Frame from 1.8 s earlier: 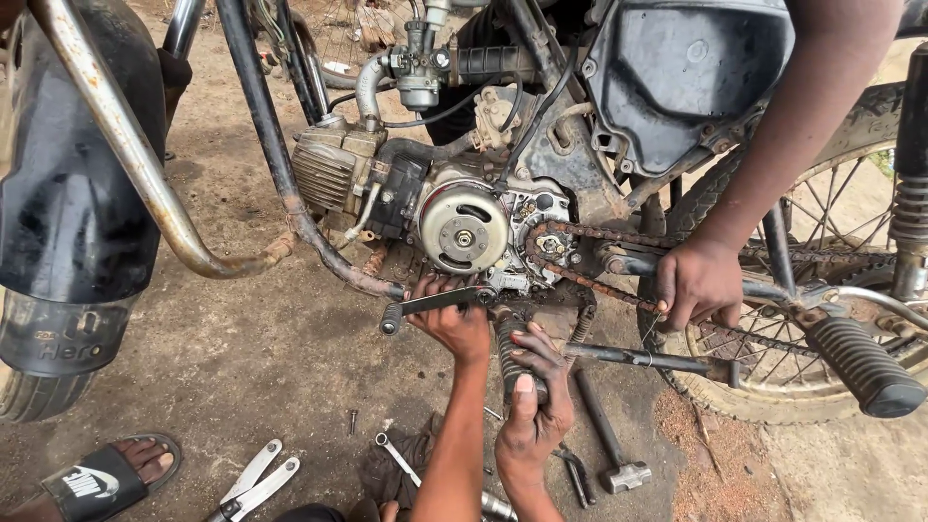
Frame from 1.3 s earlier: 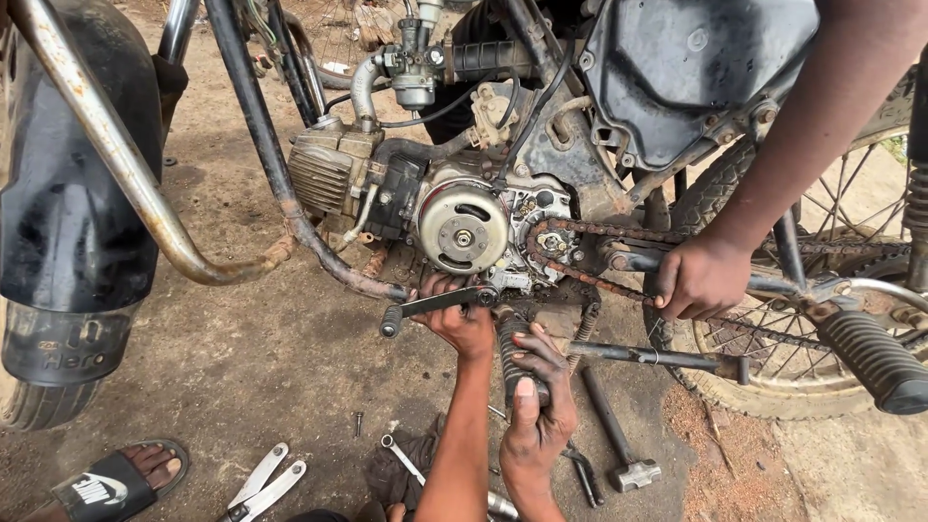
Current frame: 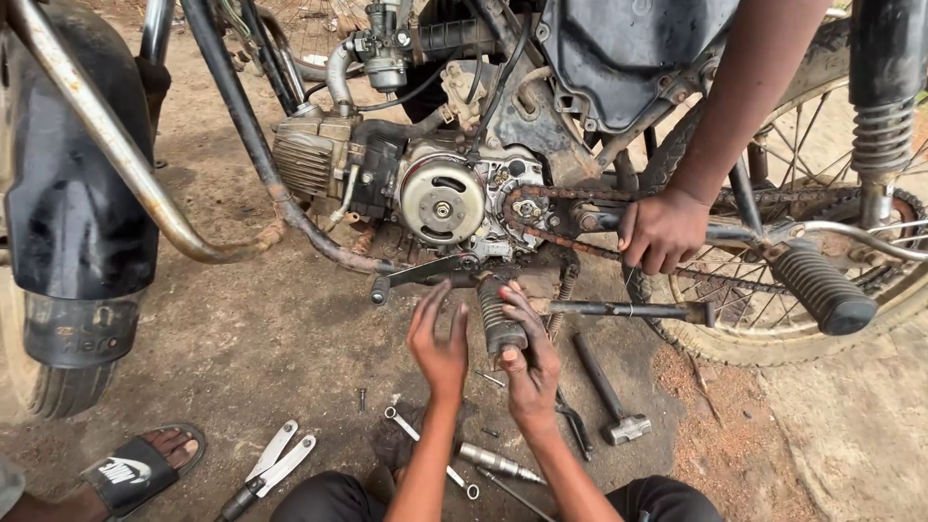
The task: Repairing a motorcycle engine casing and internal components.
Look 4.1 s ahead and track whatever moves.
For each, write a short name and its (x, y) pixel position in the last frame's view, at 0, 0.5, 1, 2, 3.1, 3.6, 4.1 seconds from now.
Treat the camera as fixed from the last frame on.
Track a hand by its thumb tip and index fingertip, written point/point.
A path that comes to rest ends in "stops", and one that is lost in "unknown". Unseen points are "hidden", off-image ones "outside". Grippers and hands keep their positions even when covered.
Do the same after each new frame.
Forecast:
metal T-handle socket wrench: hidden hidden hidden outside hidden hidden (465, 385)
left hand: (462, 304)/(448, 285) (501, 366)/(493, 318) (504, 361)/(481, 330) outside (415, 282)/(410, 277) (401, 269)/(402, 272) (419, 265)/(411, 277)
right hand: (505, 350)/(502, 308) (508, 380)/(516, 317) (520, 375)/(533, 343) outside unknown

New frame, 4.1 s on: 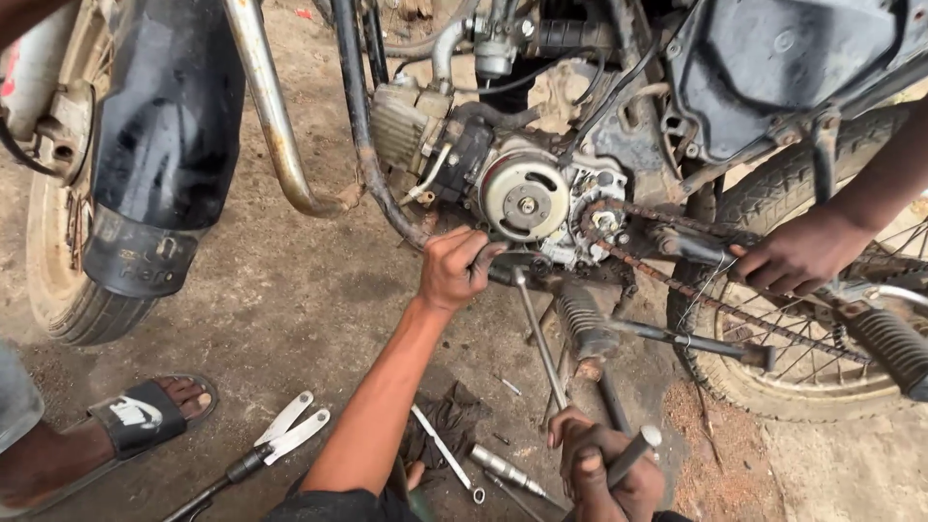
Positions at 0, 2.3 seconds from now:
metal T-handle socket wrench: (551, 370) (527, 366)
left hand: (501, 238)/(487, 249) outside
right hand: (589, 446)/(575, 476) (607, 482)/(627, 479)

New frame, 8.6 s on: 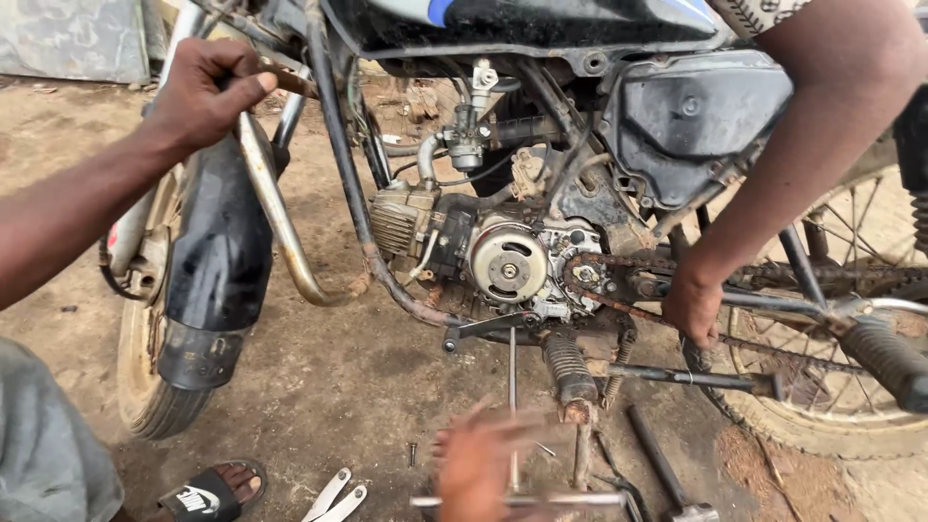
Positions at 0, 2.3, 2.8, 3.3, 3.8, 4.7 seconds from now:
metal T-handle socket wrench: (513, 413) (500, 414) (505, 412) (498, 399) (496, 395) (508, 365)

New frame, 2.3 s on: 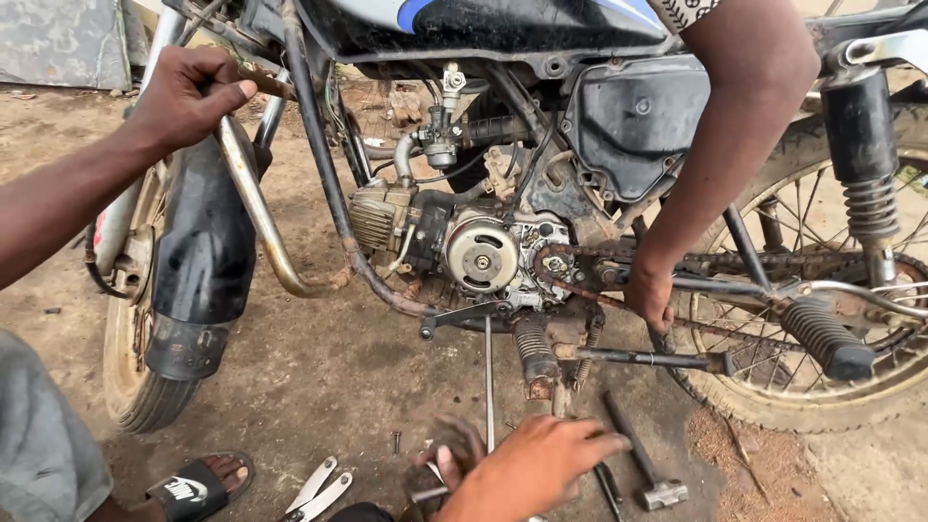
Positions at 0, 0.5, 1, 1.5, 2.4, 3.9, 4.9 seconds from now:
metal T-handle socket wrench: (490, 406) (494, 402) (488, 391) (486, 386) (497, 359) (492, 377) (489, 403)

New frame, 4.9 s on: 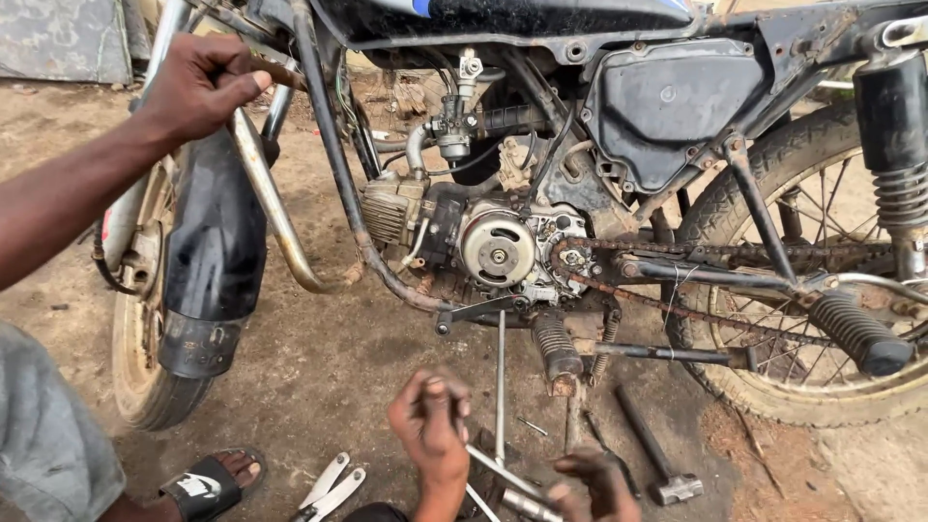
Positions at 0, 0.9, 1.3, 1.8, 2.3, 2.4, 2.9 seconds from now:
metal T-handle socket wrench: (500, 399) (505, 397) (519, 400) (523, 397) (519, 399) (519, 403) (516, 395)
left hand: (262, 77)/(211, 88) (287, 131)/(253, 138) (517, 381)/(509, 357) (452, 351)/(476, 341) (444, 336)/(430, 332) (447, 336)/(431, 334) (454, 350)/(435, 355)
right hand: (555, 480)/(563, 453) (486, 460)/(481, 445) (511, 470)/(504, 453) (505, 461)/(501, 443) (486, 454)/(480, 434) (484, 447)/(480, 422) (513, 441)/(501, 428)

